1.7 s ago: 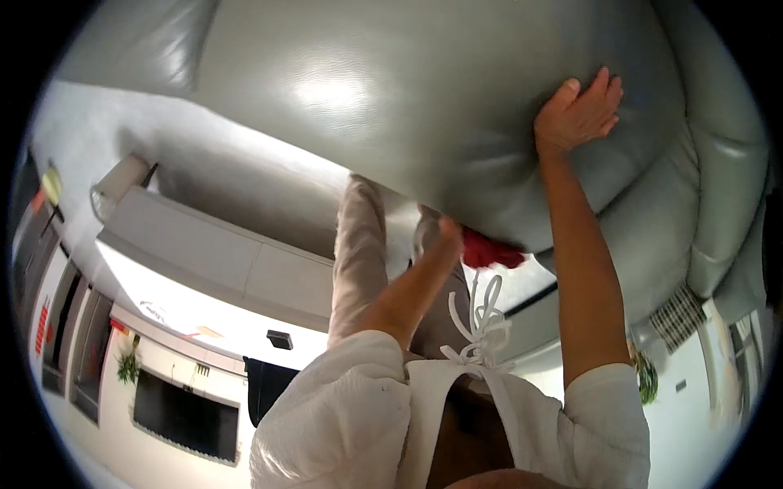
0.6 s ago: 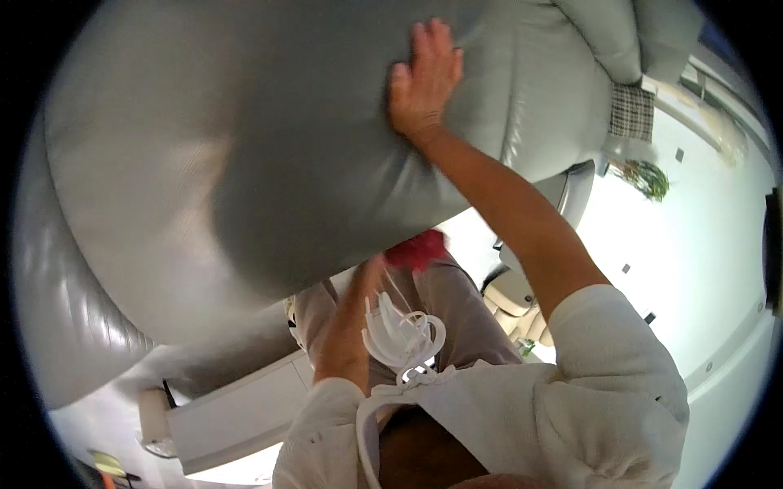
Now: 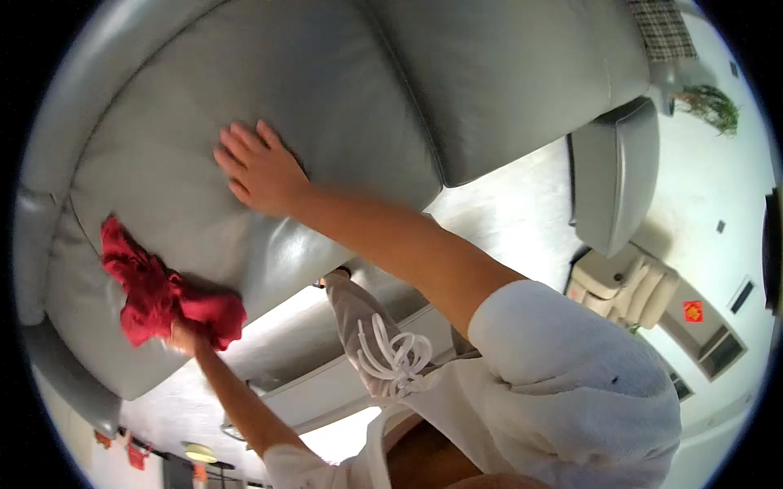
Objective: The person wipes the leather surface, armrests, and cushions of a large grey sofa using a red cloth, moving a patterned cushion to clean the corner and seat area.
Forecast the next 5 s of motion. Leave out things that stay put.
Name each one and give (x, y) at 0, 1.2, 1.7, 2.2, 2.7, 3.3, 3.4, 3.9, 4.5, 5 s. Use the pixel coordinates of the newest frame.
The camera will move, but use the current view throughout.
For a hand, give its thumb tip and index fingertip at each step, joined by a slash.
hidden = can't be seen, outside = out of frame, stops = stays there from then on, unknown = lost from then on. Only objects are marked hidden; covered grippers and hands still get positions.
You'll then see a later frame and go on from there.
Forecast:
red cloth: (159, 297) (238, 373) (343, 268) (509, 200) (545, 126) (462, 94) (468, 8) hidden outside hidden
left hand: (166, 308)/(152, 309) (224, 355)/(210, 346) (339, 241)/(335, 230) (500, 191)/(490, 183) (533, 149)/(515, 123) (320, 106)/(301, 81) (274, 61)/(259, 40) unknown
right hand: (234, 191)/(220, 160) (437, 289)/(436, 285) (445, 289)/(443, 288) (506, 238)/(506, 226) (545, 119)/(550, 87) (452, 80)/(441, 55) outside unknown

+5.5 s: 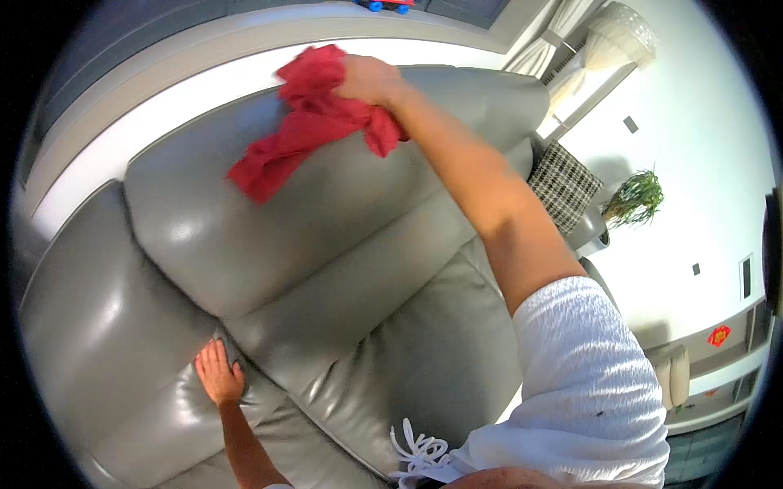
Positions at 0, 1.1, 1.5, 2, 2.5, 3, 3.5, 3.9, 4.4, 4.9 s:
red cloth: (318, 112) (472, 148) (401, 230) (278, 330) (219, 329) (300, 316) (451, 208) (456, 232) (319, 321) (300, 412)
right hand: (331, 92)/(334, 78) (467, 156)/(464, 150) (388, 224)/(386, 217) (273, 340)/(275, 320) (211, 300)/(193, 278) (337, 310)/(319, 307) (450, 210)/(454, 200) (451, 237)/(451, 231) (327, 364)/(317, 347) (315, 416)/(308, 413)

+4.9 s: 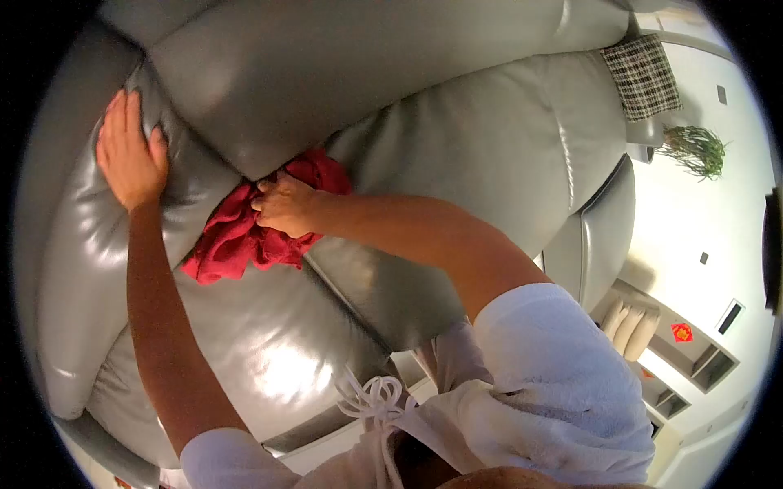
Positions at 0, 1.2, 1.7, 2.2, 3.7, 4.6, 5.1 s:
red cloth: (263, 220) (542, 91) (570, 172) (573, 214) (387, 344) (174, 251) (273, 219)
left hand: (151, 125)/(132, 90) (113, 151)/(95, 133) (152, 130)/(125, 108) (136, 125)/(120, 98) (304, 262)/(285, 239) (345, 310)/(324, 283) (325, 313)/(328, 303)
right hand: (286, 227)/(276, 221) (546, 97)/(547, 91) (568, 187)/(568, 181) (565, 207)/(567, 201) (408, 370)/(398, 363) (157, 220)/(123, 184) (317, 237)/(288, 219)

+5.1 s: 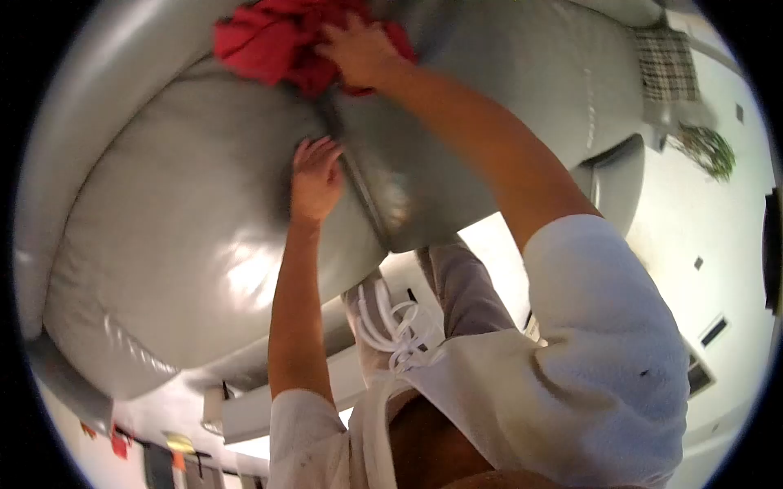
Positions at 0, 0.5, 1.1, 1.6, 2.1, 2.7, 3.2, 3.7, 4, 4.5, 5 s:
red cloth: (303, 43) (561, 71) (589, 134) (502, 76) (360, 204) (391, 261) (588, 150) (564, 176) (419, 259) (513, 188) (544, 180)
left hand: (331, 163)/(339, 149) (416, 136)/(368, 100) (398, 138)/(350, 99) (398, 142)/(349, 99) (309, 163)/(308, 149) (435, 133)/(406, 94) (441, 126)/(408, 81) (446, 129)/(405, 84) (459, 133)/(420, 87) (451, 129)/(410, 86) (445, 129)/(411, 85)
right hand: (346, 71)/(319, 48) (559, 77)/(560, 57) (581, 132)/(579, 122) (505, 80)/(493, 62) (362, 241)/(353, 228) (401, 274)/(396, 266) (595, 146)/(598, 137) (550, 182)/(563, 179) (415, 258)/(402, 246) (535, 164)/(531, 160) (517, 173)/(516, 170)

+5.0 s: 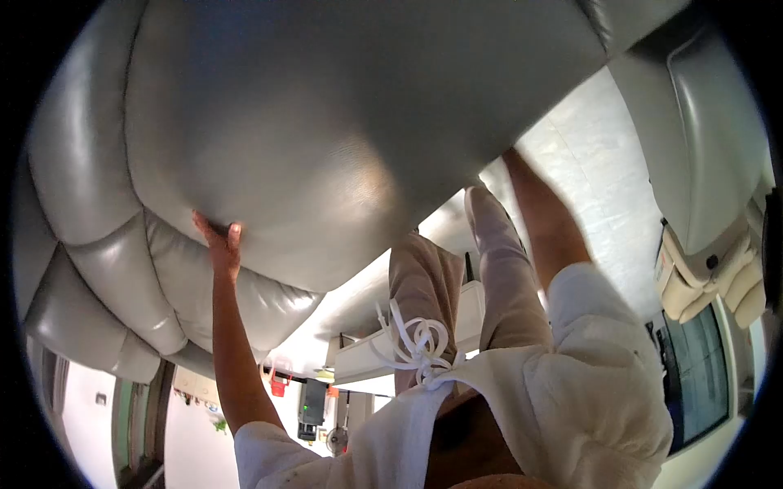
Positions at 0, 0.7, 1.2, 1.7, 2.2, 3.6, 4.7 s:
red cloth: (537, 124) (611, 91) (636, 104) hidden hidden hidden hidden
left hand: (237, 224)/(197, 209) (240, 219)/(198, 211) (237, 230)/(191, 218) (240, 230)/(187, 216) (171, 150)/(161, 151) unknown
right hand: (513, 107)/(518, 99) (625, 78)/(623, 43) (616, 134)/(617, 114) unknown

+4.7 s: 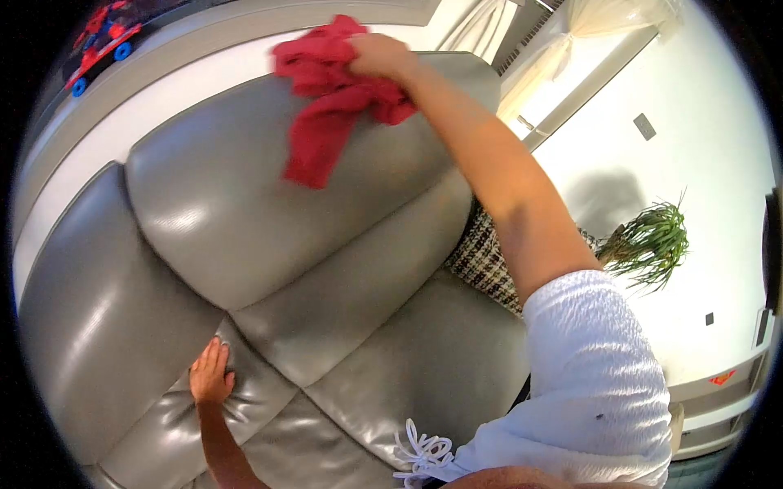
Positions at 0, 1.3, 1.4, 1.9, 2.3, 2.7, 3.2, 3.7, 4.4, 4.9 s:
red cloth: (336, 88) (449, 200) (430, 218) (444, 170) (235, 260) (349, 270) (469, 195) (383, 261) (306, 430) (396, 334)
right hand: (350, 69)/(343, 56) (459, 178)/(465, 175) (427, 202)/(433, 195) (456, 148)/(456, 138) (234, 306)/(228, 285) (391, 271)/(374, 261) (457, 186)/(451, 178) (375, 269)/(377, 244) (309, 442)/(297, 435) (408, 334)/(401, 321)

